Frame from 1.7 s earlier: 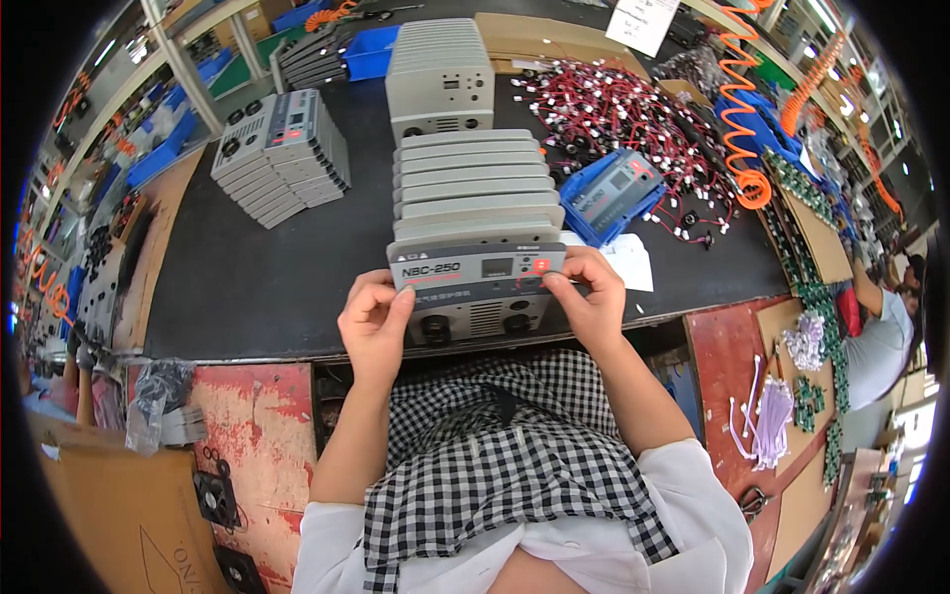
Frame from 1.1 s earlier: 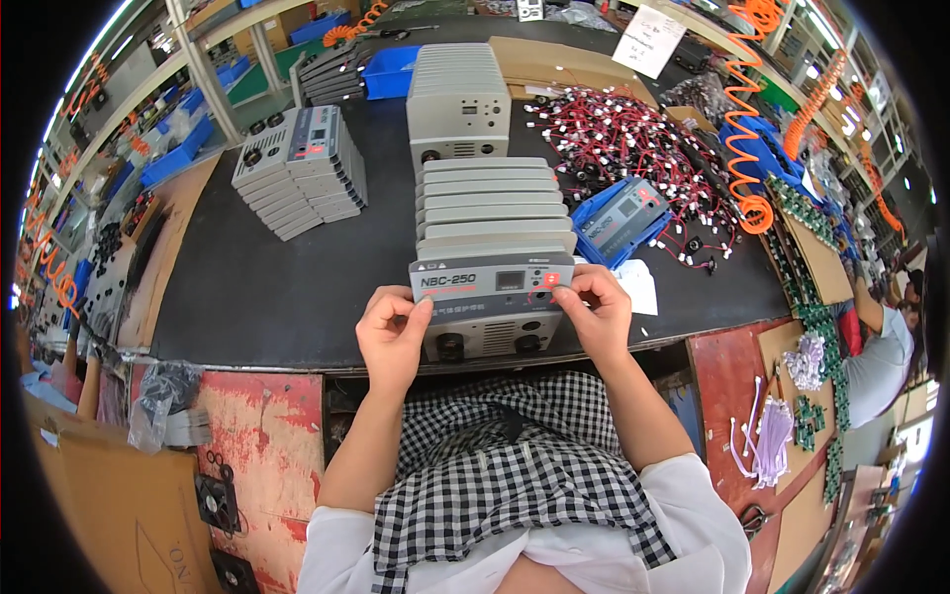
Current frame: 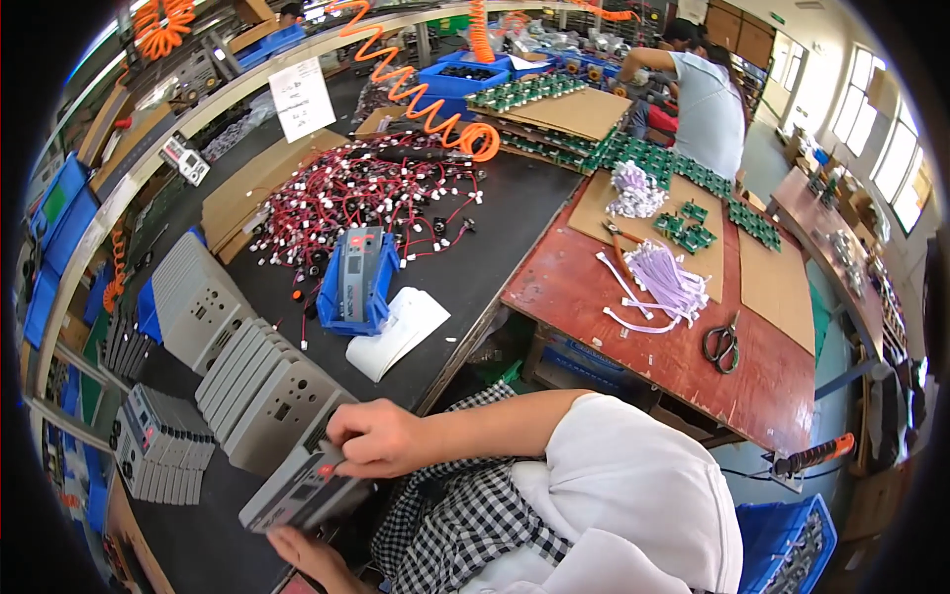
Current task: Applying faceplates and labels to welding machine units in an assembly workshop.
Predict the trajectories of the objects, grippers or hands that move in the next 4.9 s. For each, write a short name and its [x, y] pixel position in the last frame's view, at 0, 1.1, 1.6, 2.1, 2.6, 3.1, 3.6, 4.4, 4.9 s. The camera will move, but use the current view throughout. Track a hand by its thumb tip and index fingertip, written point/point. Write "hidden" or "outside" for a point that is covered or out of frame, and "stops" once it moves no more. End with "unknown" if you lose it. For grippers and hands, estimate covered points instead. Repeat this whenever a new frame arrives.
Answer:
grey NBC-250 faceplate label: [297, 487] [221, 508] stops
grey NBC-250 faceplate label: [356, 273] [355, 279] [351, 275] [268, 429] [297, 441] [298, 437] [307, 490] [210, 509] [268, 491]
grey vented welder front panel: [312, 490] [242, 519] [244, 527] stops
white label backing paper: hidden hidden hidden hidden [319, 424] [300, 419] [307, 481] [392, 340] [346, 364]
left hand: [274, 525]/[266, 512] [258, 523]/[241, 519] [254, 529]/[244, 525] [393, 496]/[315, 446] [342, 583]/[267, 481] [351, 564]/[290, 478] [274, 528]/[278, 511] outside/[237, 581] [361, 512]/[327, 527]
right hand: [347, 470]/[371, 454] [362, 272]/[366, 231] [352, 239]/[362, 222] [322, 528]/[322, 505] [312, 527]/[315, 510] [336, 530]/[338, 508] [355, 470]/[356, 465] [426, 307]/[422, 297] [349, 496]/[347, 482]

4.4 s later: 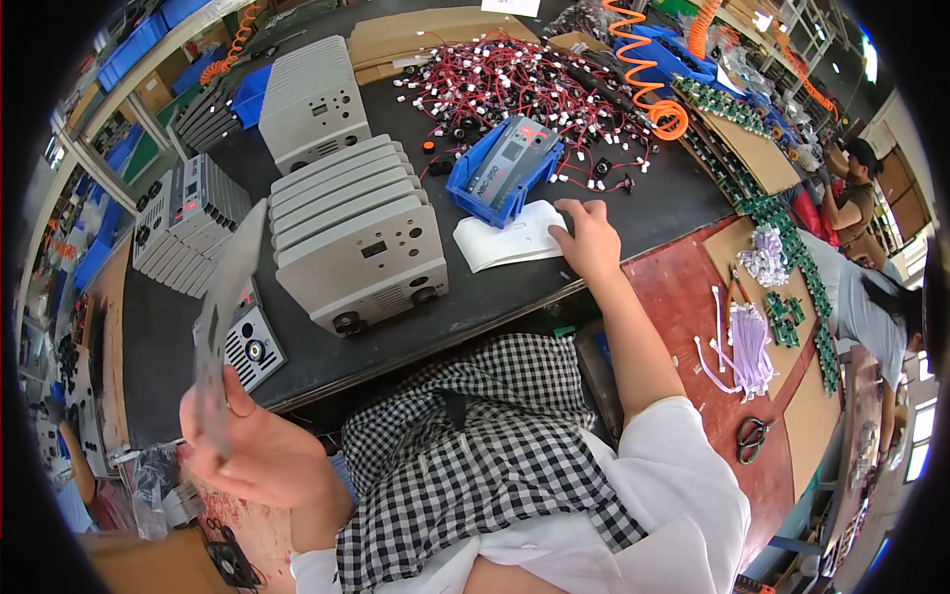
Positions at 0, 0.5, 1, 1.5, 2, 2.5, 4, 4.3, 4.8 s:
grey NBC-250 faceplate label: [226, 319] [317, 327] [382, 278] [380, 260] [370, 261] [369, 269] [219, 312] stops
grey NBC-250 faceplate label: [509, 162] [509, 162] [509, 162] [509, 162] [509, 162] [509, 162] [511, 167] [511, 164] [410, 255]
grey vented welder front panel: [365, 270] [365, 270] [365, 270] [365, 270] [365, 270] [372, 286] [240, 343] stops
left hand: [223, 466]/[211, 419] [402, 399]/[365, 403] [311, 311]/[306, 314] [317, 298]/[312, 304] [312, 299]/[308, 310] [309, 305]/[297, 319] [216, 347]/[188, 333] [274, 357]/[254, 348] [477, 415]/[441, 317]
right hand: [555, 230]/[556, 218] [403, 377]/[411, 361] [448, 271]/[459, 264] [441, 247]/[452, 244] [436, 245]/[448, 244] [432, 259]/[458, 260] [525, 154]/[549, 132] [532, 145]/[546, 128] [459, 330]/[459, 301]

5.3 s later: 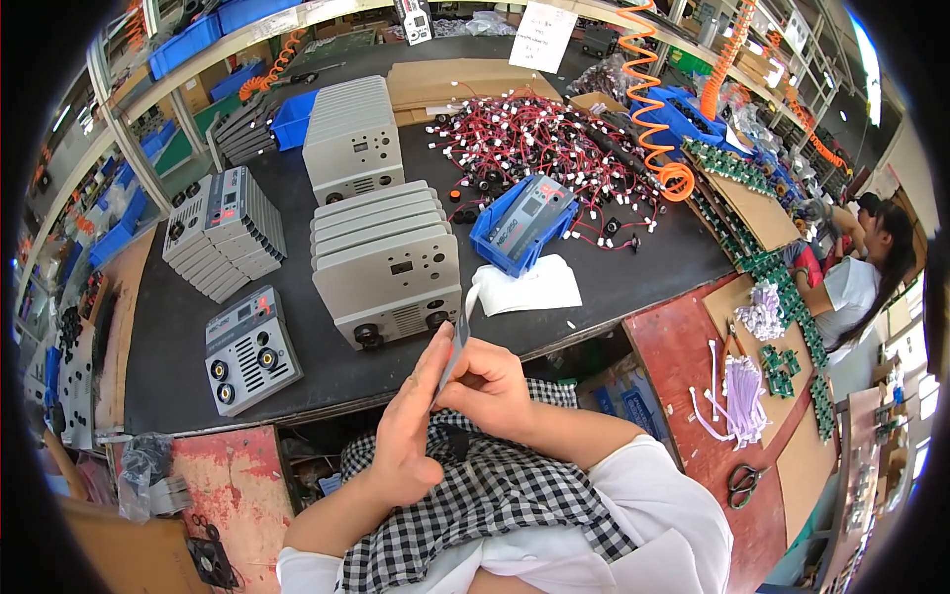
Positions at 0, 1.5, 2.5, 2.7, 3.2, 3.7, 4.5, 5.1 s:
grey NBC-250 faceplate label: [457, 339] [271, 325] [401, 310] [402, 287] [402, 280] [391, 279] [387, 298] [220, 297]
grey vented welder front panel: [392, 291] [392, 291] [392, 291] [392, 291] [392, 291] [392, 291] [389, 313] [240, 338]
white label backing paper: [472, 301] [521, 286] [554, 283] stops
right hand: [431, 404]/[444, 394] [572, 281]/[569, 271] [462, 311]/[468, 303] [459, 281]/[471, 276] [456, 272]/[467, 271] [450, 270]/[464, 271] [446, 295]/[481, 298] [526, 218]/[541, 195]

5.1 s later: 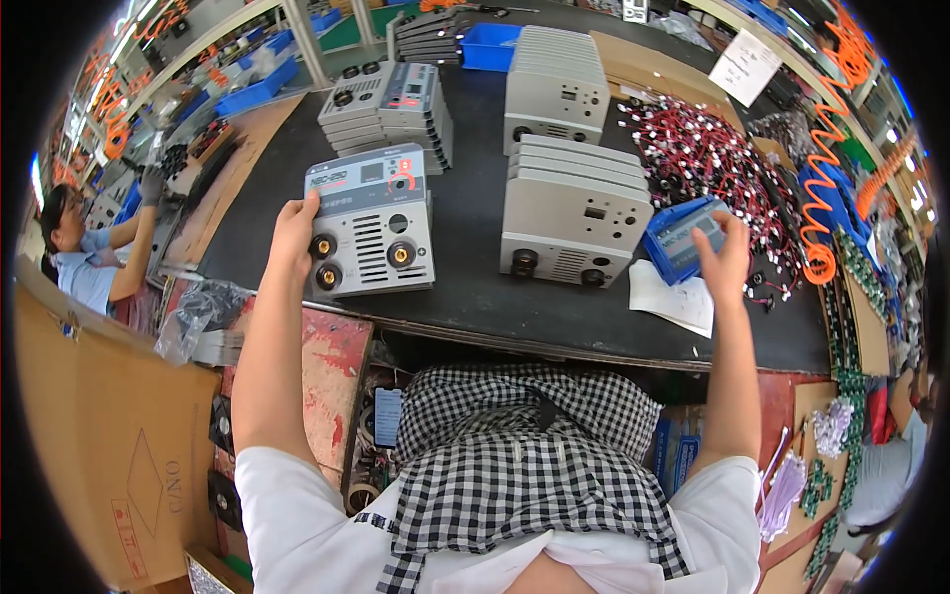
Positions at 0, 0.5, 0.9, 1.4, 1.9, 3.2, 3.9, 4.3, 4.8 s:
grey NBC-250 faceplate label: [365, 178] [376, 199] stops
grey NBC-250 faceplate label: [690, 233] [705, 232] [714, 234] [596, 280] [573, 342] [422, 196] [566, 244] [559, 255] [575, 225]
white label backing paper: hidden hidden hidden hidden hidden [666, 307] [689, 300] stops
left hand: [314, 189]/[322, 205] [363, 213]/[332, 197] [374, 200]/[354, 182] [610, 438]/[611, 337] [556, 520]/[583, 360] [325, 253]/[349, 223] [554, 359]/[540, 338] [500, 263]/[469, 223] [509, 221]/[502, 224]
right hand: [696, 233]/[717, 218] [723, 233]/[746, 212] [741, 215]/[753, 210] [707, 351]/[722, 305] [589, 432]/[582, 354] [706, 327]/[702, 314] [605, 340]/[621, 317] [604, 310]/[612, 302] [627, 245]/[637, 246]

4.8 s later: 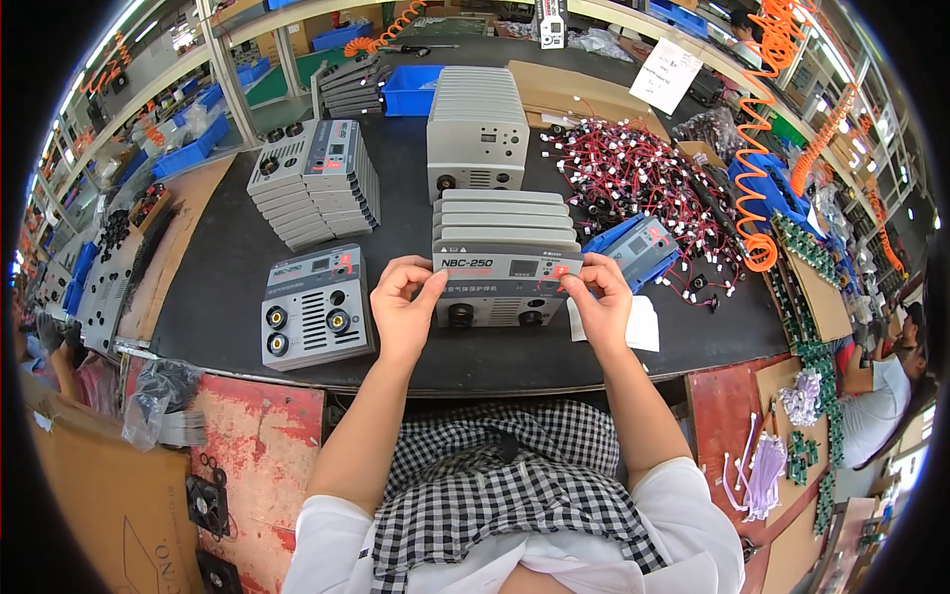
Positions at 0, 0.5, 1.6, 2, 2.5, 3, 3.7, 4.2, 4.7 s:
grey NBC-250 faceplate label: [506, 275] [506, 270] [493, 268] [418, 297] [305, 251] [311, 261] stops
grey NBC-250 faceplate label: [635, 251] [635, 251] [635, 251] [635, 251] [627, 254] [628, 252] [573, 350] [544, 337] [508, 346]
grey vented welder front panel: [503, 296] [503, 296] [494, 290] [419, 323] [311, 296] [317, 303] [306, 304] stops
white label backing paper: hidden hidden hidden hidden hidden hidden hidden [598, 330] [562, 354]
left hand: [442, 278]/[435, 282] [443, 273]/[435, 281] [433, 271]/[420, 283] [334, 297]/[340, 290] [286, 267]/[259, 257] [297, 283]/[271, 251] [566, 456]/[564, 357] unknown
right hand: [563, 281]/[572, 280] [563, 275]/[571, 275] [556, 275]/[576, 287] [549, 333]/[574, 334] [644, 247]/[664, 226] [648, 249]/[670, 226] [532, 395]/[547, 387] [506, 396]/[525, 391] [539, 367]/[545, 371]

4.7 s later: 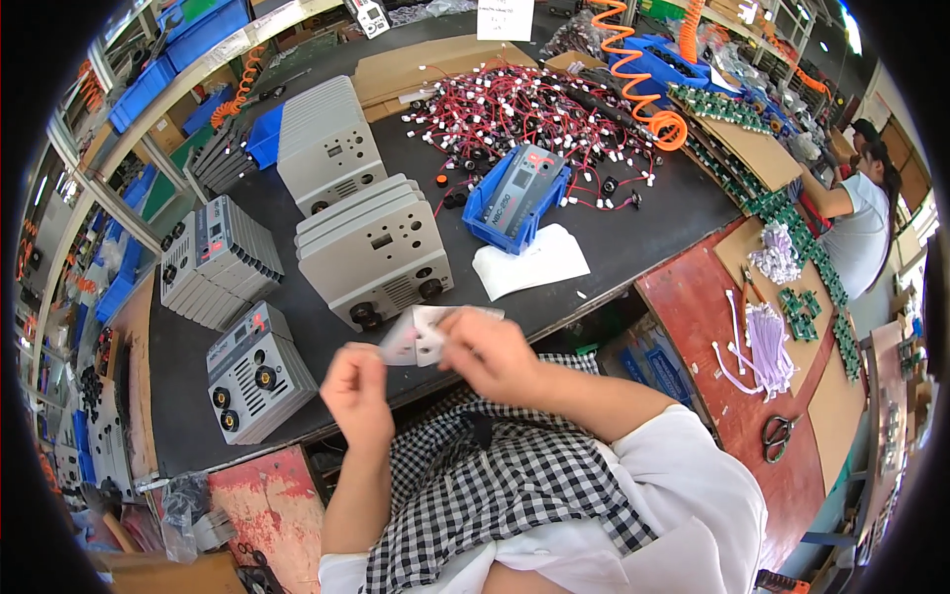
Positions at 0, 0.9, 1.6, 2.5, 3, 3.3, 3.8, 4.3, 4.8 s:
grey NBC-250 faceplate label: [416, 337] [349, 318] [385, 285] [382, 255] [376, 255] [376, 259] [341, 328] [236, 331] [231, 337]
grey vented welder front panel: [378, 267] [378, 267] [378, 267] [378, 267] [378, 267] [376, 278] [334, 350] [254, 368] [244, 377]
white label backing paper: [432, 333] [510, 261] stops
left hand: [366, 357]/[376, 358] [361, 415]/[354, 411] [325, 312]/[322, 313] [331, 286]/[328, 294] [327, 286]/[325, 296] [330, 288]/[318, 310] [273, 361]/[260, 353] [223, 358]/[197, 351] [387, 406]/[368, 376]
right hand: [452, 345]/[458, 347] [523, 275]/[527, 259] [451, 274]/[456, 266] [440, 238]/[445, 235] [430, 237]/[443, 235] [432, 241]/[452, 239] [453, 307]/[474, 298] [535, 179]/[549, 147] [483, 382]/[453, 350]

